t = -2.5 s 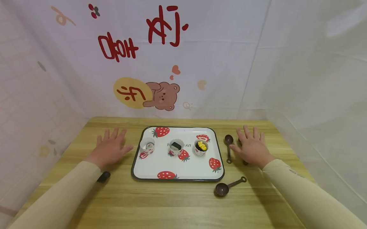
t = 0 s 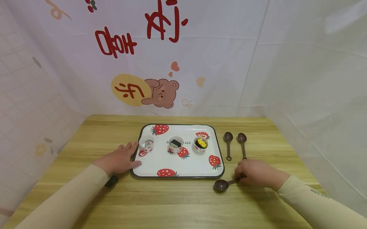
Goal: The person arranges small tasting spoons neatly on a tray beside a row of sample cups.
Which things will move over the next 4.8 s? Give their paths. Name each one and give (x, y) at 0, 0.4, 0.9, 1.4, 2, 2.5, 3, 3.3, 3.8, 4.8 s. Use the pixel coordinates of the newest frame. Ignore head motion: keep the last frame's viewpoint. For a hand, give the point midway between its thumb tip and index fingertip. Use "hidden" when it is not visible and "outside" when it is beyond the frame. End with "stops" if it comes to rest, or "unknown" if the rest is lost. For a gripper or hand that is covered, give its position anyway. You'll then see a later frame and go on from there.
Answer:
brown plastic spoon: (229, 183) (228, 182) (228, 182) (222, 179) (208, 156) (201, 149) (192, 146) (188, 144) (181, 143) (167, 144)
right hand: (240, 184) (240, 184) (240, 184) (234, 181) (219, 167) (208, 163) (200, 160) (195, 159) (186, 158) (170, 161)

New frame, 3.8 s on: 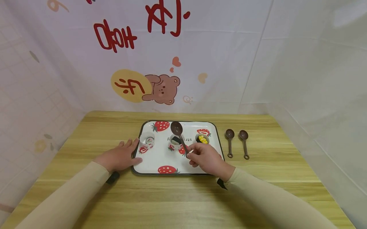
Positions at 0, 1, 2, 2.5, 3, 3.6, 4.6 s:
brown plastic spoon: (182, 140) (168, 142) (162, 143) (161, 145) stops
right hand: (187, 156) (171, 159) (162, 161) (161, 163) stops

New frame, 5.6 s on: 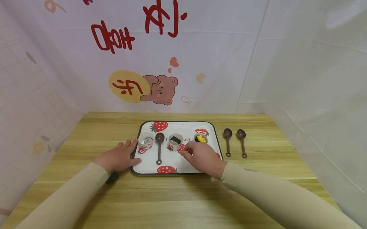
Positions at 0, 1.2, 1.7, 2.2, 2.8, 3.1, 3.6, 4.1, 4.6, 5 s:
right hand: (183, 155) (224, 137) (228, 138) (235, 141) (245, 147) (247, 150) stops

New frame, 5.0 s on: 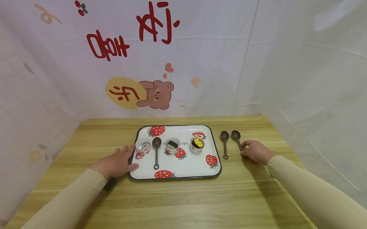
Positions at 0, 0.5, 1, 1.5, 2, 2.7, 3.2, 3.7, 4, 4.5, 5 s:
brown plastic spoon: (239, 143) (239, 143) (239, 143) (240, 140) (237, 133) (228, 130) (222, 132) (212, 134) (206, 136) (198, 140) (191, 143)
right hand: (242, 152) (242, 152) (244, 153) (244, 154) (240, 146) (229, 144) (222, 146) (212, 150) (208, 153) (200, 158) (194, 161)

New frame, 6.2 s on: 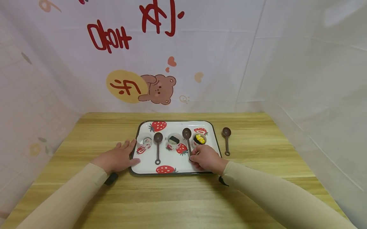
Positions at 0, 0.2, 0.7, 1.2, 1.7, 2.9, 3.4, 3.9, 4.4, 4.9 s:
right hand: (191, 161) (191, 161) (191, 161) (191, 162) (190, 162) (191, 163) (191, 162) (197, 156) (214, 145) (223, 140)

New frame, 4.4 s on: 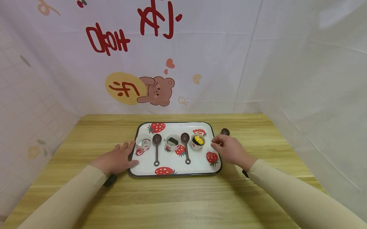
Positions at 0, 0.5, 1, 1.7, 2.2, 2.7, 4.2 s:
brown plastic spoon: (225, 134) (225, 134) (225, 134) (225, 134) (225, 134) (225, 134) (227, 141)
right hand: (212, 146) (221, 141) (227, 141) (230, 147) (230, 152) (230, 153) (233, 155)

